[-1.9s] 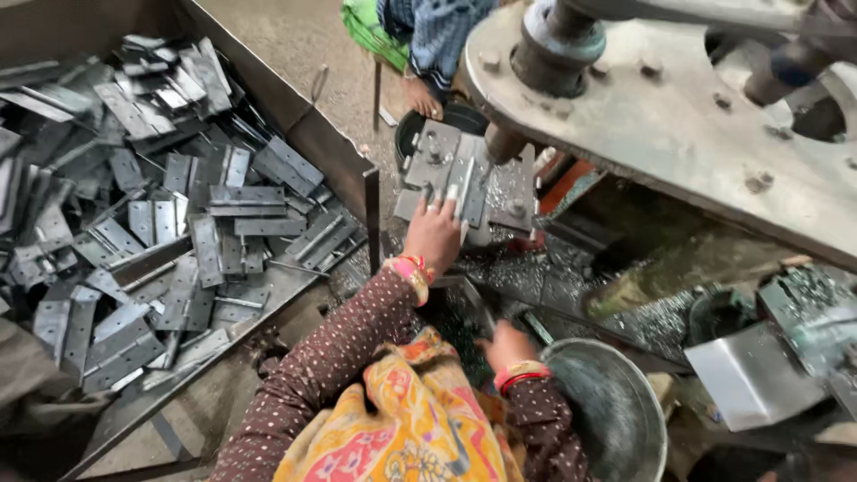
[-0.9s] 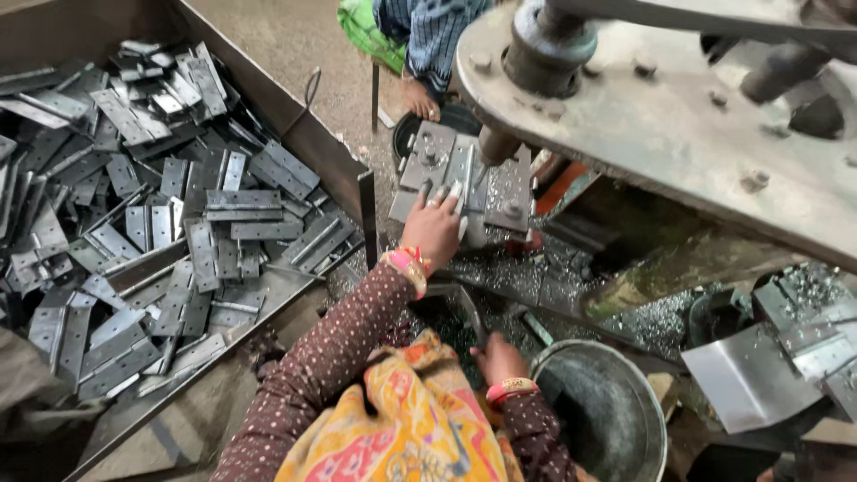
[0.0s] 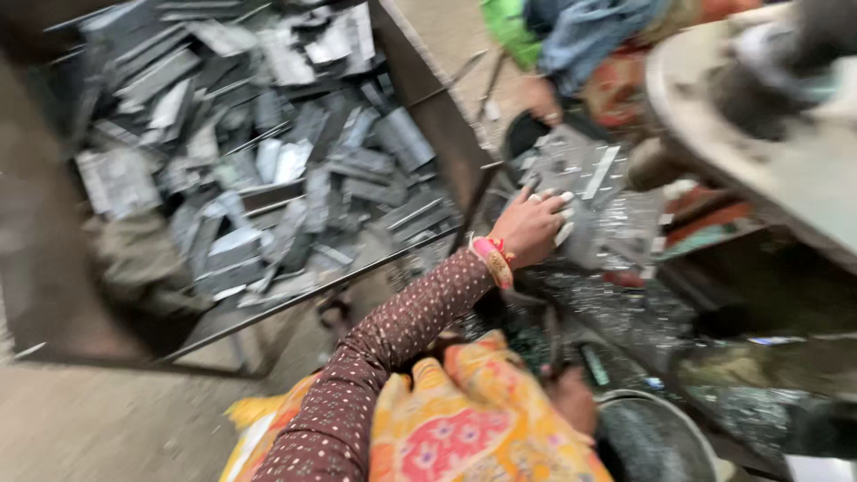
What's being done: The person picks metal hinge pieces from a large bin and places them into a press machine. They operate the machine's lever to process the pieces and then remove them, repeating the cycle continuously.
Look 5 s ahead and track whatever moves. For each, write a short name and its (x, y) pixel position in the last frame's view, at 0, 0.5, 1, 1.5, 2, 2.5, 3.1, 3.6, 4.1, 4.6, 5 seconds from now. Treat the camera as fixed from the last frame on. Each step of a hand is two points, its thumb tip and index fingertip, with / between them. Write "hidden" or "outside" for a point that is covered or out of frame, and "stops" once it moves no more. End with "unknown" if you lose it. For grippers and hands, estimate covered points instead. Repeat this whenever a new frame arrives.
steel butt hinge: (362, 163) (359, 164) (371, 194) (563, 227) (582, 230) (579, 230) (575, 212) (582, 207) (589, 195) (589, 189) (577, 269)
bent steel machine lever: (553, 340) (562, 325) (562, 327) (559, 328) (556, 333) (557, 330) (557, 322) (555, 331) (557, 332) (550, 348) (581, 337)
left hand: (552, 227)/(558, 221) (365, 187)/(360, 155) (375, 218)/(374, 210) (548, 253)/(551, 222) (569, 254)/(562, 231) (554, 265)/(550, 250) (555, 242)/(546, 235) (563, 240)/(559, 229) (567, 234)/(564, 220) (565, 227)/(555, 226) (559, 289)/(565, 271)
right hand: (540, 370)/(561, 378) (557, 357)/(584, 369) (556, 361)/(581, 371) (550, 358)/(574, 364) (544, 363)/(568, 371) (550, 360)/(572, 367) (548, 353)/(569, 359) (544, 363)/(566, 367) (546, 356)/(572, 361) (538, 358)/(562, 364) (602, 327)/(632, 330)

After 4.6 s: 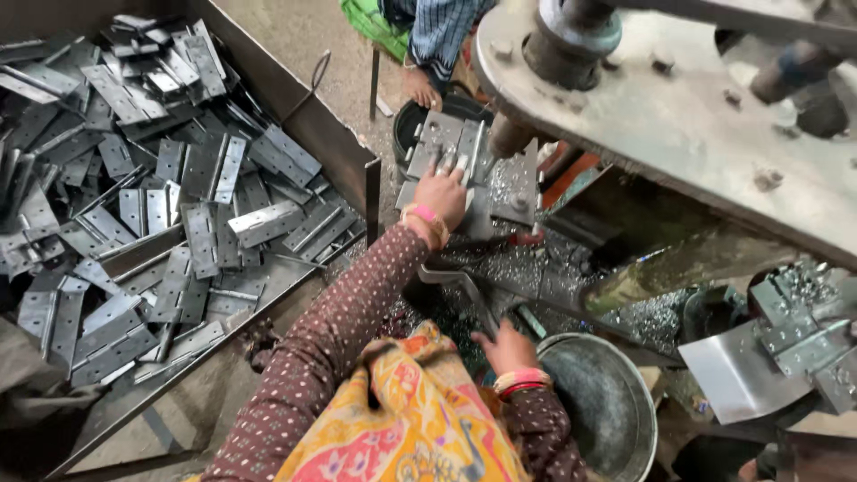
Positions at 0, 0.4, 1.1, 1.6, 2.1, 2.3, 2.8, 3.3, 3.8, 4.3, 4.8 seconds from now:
steel butt hinge: (474, 154) (475, 232) (450, 205) (474, 195) (472, 189) (471, 188) (470, 185) (466, 162) (486, 134) (471, 139) (471, 139)
steel butt hinge: (266, 224) (266, 224) (266, 224) (266, 224) (266, 224) (266, 224) (266, 224) (266, 224) (266, 224) (252, 213) (292, 180)
bent steel machine lever: (483, 312) (497, 295) (486, 289) (485, 314) (481, 311) (478, 306) (476, 319) (469, 312) (488, 306) (479, 299) (478, 302)
left hand: (462, 195)/(455, 197) (464, 257)/(466, 238) (454, 223)/(424, 197) (475, 222)/(461, 209) (462, 225)/(456, 209) (465, 228)/(455, 216) (456, 224)/(449, 216) (457, 211)/(452, 208) (477, 187)/(470, 184) (277, 222)/(276, 206) (270, 193)/(272, 167)
right hand: (476, 324)/(499, 323) (511, 280)/(540, 274) (497, 288)/(524, 279) (477, 331)/(502, 325) (477, 333)/(494, 333) (472, 333)/(489, 331) (468, 344)/(488, 348) (467, 336)/(487, 340) (480, 335)/(504, 336) (478, 335)/(500, 341) (474, 331)/(498, 331)

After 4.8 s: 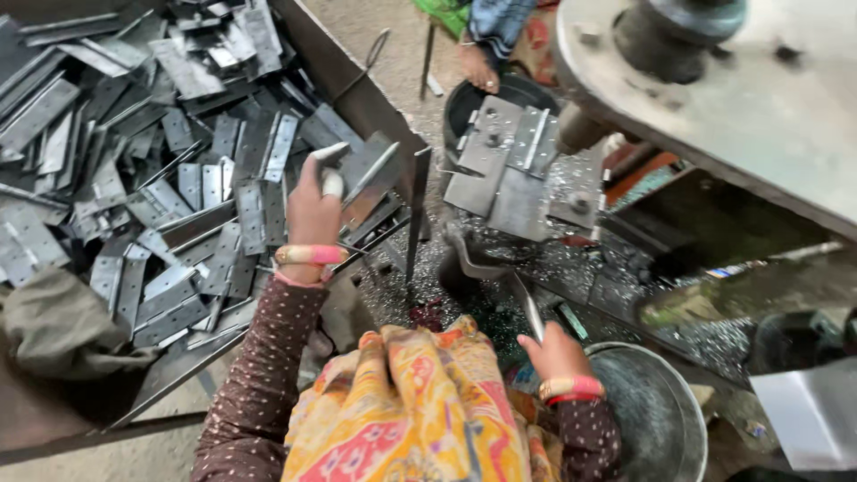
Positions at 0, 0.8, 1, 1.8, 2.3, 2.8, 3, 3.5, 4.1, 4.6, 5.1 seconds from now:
steel butt hinge: (364, 171) (555, 206) (553, 209) (564, 164) (565, 175) (567, 172) (561, 168) (550, 155) (544, 231) (523, 206) (554, 215)
bent steel machine lever: (529, 308) (523, 326) (523, 325) (537, 303) (535, 303) (536, 295) (525, 321) (519, 312) (542, 302) stops
left hand: (335, 179)/(338, 153) (521, 233)/(516, 215) (521, 238)/(512, 221) (530, 196)/(524, 194) (521, 217)/(517, 213) (526, 216)/(516, 215) (516, 218)/(509, 214) (517, 196)/(509, 198) (512, 269)/(513, 250) (527, 210)/(527, 191) (530, 235)/(518, 207)
right hand: (521, 337)/(547, 341) (513, 347)/(537, 354) (514, 345)/(534, 349) (524, 332)/(549, 334) (528, 333)/(549, 336) (532, 328)/(552, 330) (515, 347)/(536, 349) (511, 342)/(536, 345) (555, 300)/(582, 293) (564, 299)/(598, 290) (550, 303)/(578, 297)

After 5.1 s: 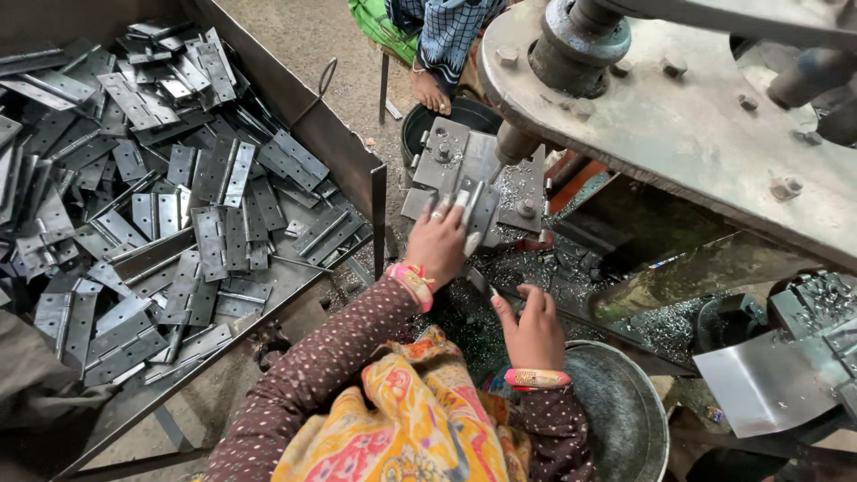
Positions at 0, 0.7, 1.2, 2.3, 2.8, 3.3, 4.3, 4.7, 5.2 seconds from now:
steel butt hinge: (473, 210) (471, 202) (476, 196) (472, 189) (485, 168) (461, 146) (484, 154) stops
steel butt hinge: (229, 173) (229, 173) (229, 173) (229, 173) (229, 173) (229, 173) (219, 163) (256, 188) (421, 185)
bent steel machine lever: (487, 291) (490, 302) (492, 303) (485, 312) (489, 312) (476, 309) (492, 313) stops
left hand: (474, 239)/(461, 214) (462, 228)/(457, 216) (463, 231)/(459, 220) (461, 225)/(457, 214) (474, 218)/(466, 214) (445, 208)/(443, 204) (242, 161)/(231, 138) (270, 198)/(272, 183) (419, 204)/(426, 183)
right hand: (497, 299)/(523, 292) (488, 333)/(508, 325) (493, 338)/(510, 335) (479, 338)/(501, 331) (480, 334)/(503, 338) (477, 339)/(496, 353) (499, 350)/(524, 361) (495, 345)/(519, 355) (487, 344)/(514, 350)

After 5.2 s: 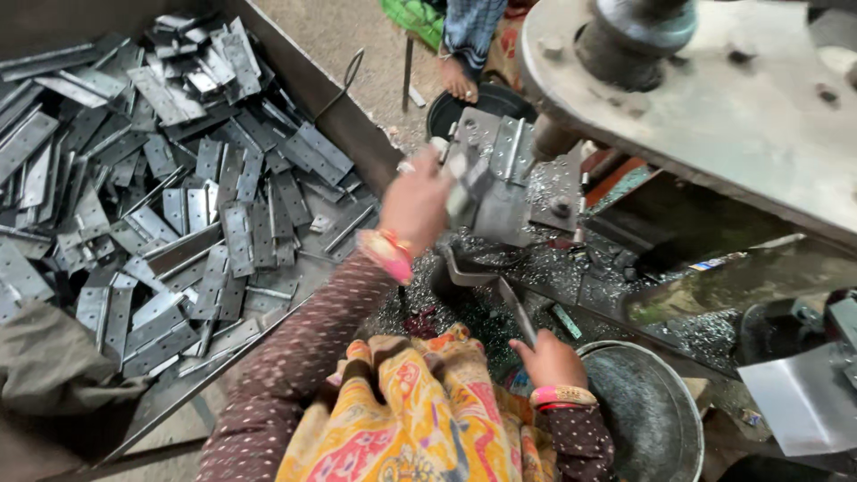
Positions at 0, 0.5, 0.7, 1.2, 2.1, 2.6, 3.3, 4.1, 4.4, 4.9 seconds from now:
steel butt hinge: (459, 185) (510, 201) (516, 196) (518, 183) (521, 168) (517, 154) (516, 205) (490, 203) (516, 208) (517, 198)
left hand: (449, 199)/(457, 177) (508, 225)/(500, 208) (498, 233)/(492, 216) (513, 215)/(497, 205) (503, 208)/(499, 203) (499, 206)/(500, 203) (503, 255)/(500, 233) (478, 219)/(467, 183) (497, 241)/(496, 222) (494, 229)/(493, 214)
right hand: (512, 343)/(540, 350) (513, 340)/(538, 343) (507, 349)/(526, 356) (513, 344)/(536, 348) (521, 330)/(545, 332) (516, 333)/(539, 330) (545, 293)/(568, 290) (552, 304)/(567, 300) (523, 317)/(553, 306) (517, 336)/(539, 326)

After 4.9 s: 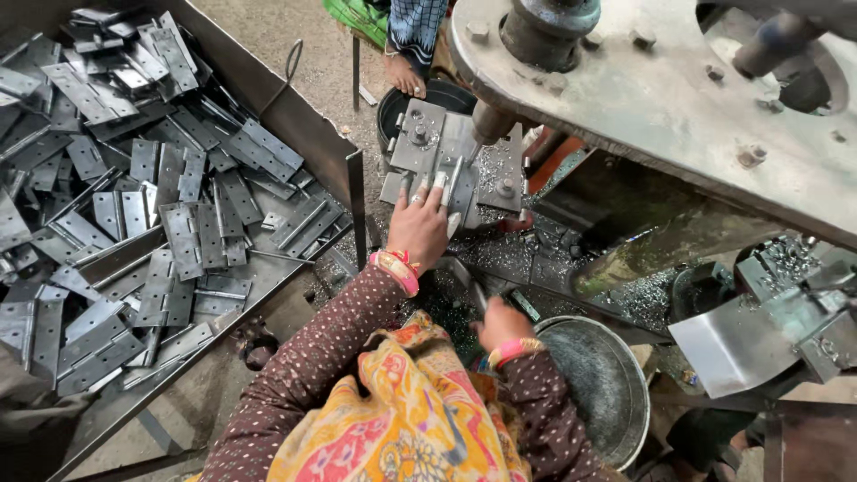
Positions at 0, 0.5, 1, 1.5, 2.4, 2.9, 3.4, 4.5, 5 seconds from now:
steel butt hinge: (453, 187) (456, 188) (456, 187) (456, 159) (458, 160) (461, 150) (460, 153) (465, 144) (462, 132)
bent steel machine lever: (474, 289) (471, 306) (472, 319) (468, 305) (471, 312) (472, 305) (477, 295) (481, 292) (477, 286)
left hand: (440, 221)/(439, 207) (443, 228)/(440, 222) (446, 227)/(445, 215) (450, 216)/(446, 213) (450, 214)/(444, 217) (455, 201)/(450, 200) (454, 198)/(445, 199) (451, 193)/(445, 194) (446, 198)/(442, 197)
right hand: (474, 325)/(495, 313) (471, 330)/(491, 326) (466, 346)/(487, 345) (464, 341)/(485, 346) (470, 343)/(493, 344) (470, 338)/(493, 337) (476, 326)/(500, 326) (473, 322)/(501, 321) (466, 326)/(488, 330)

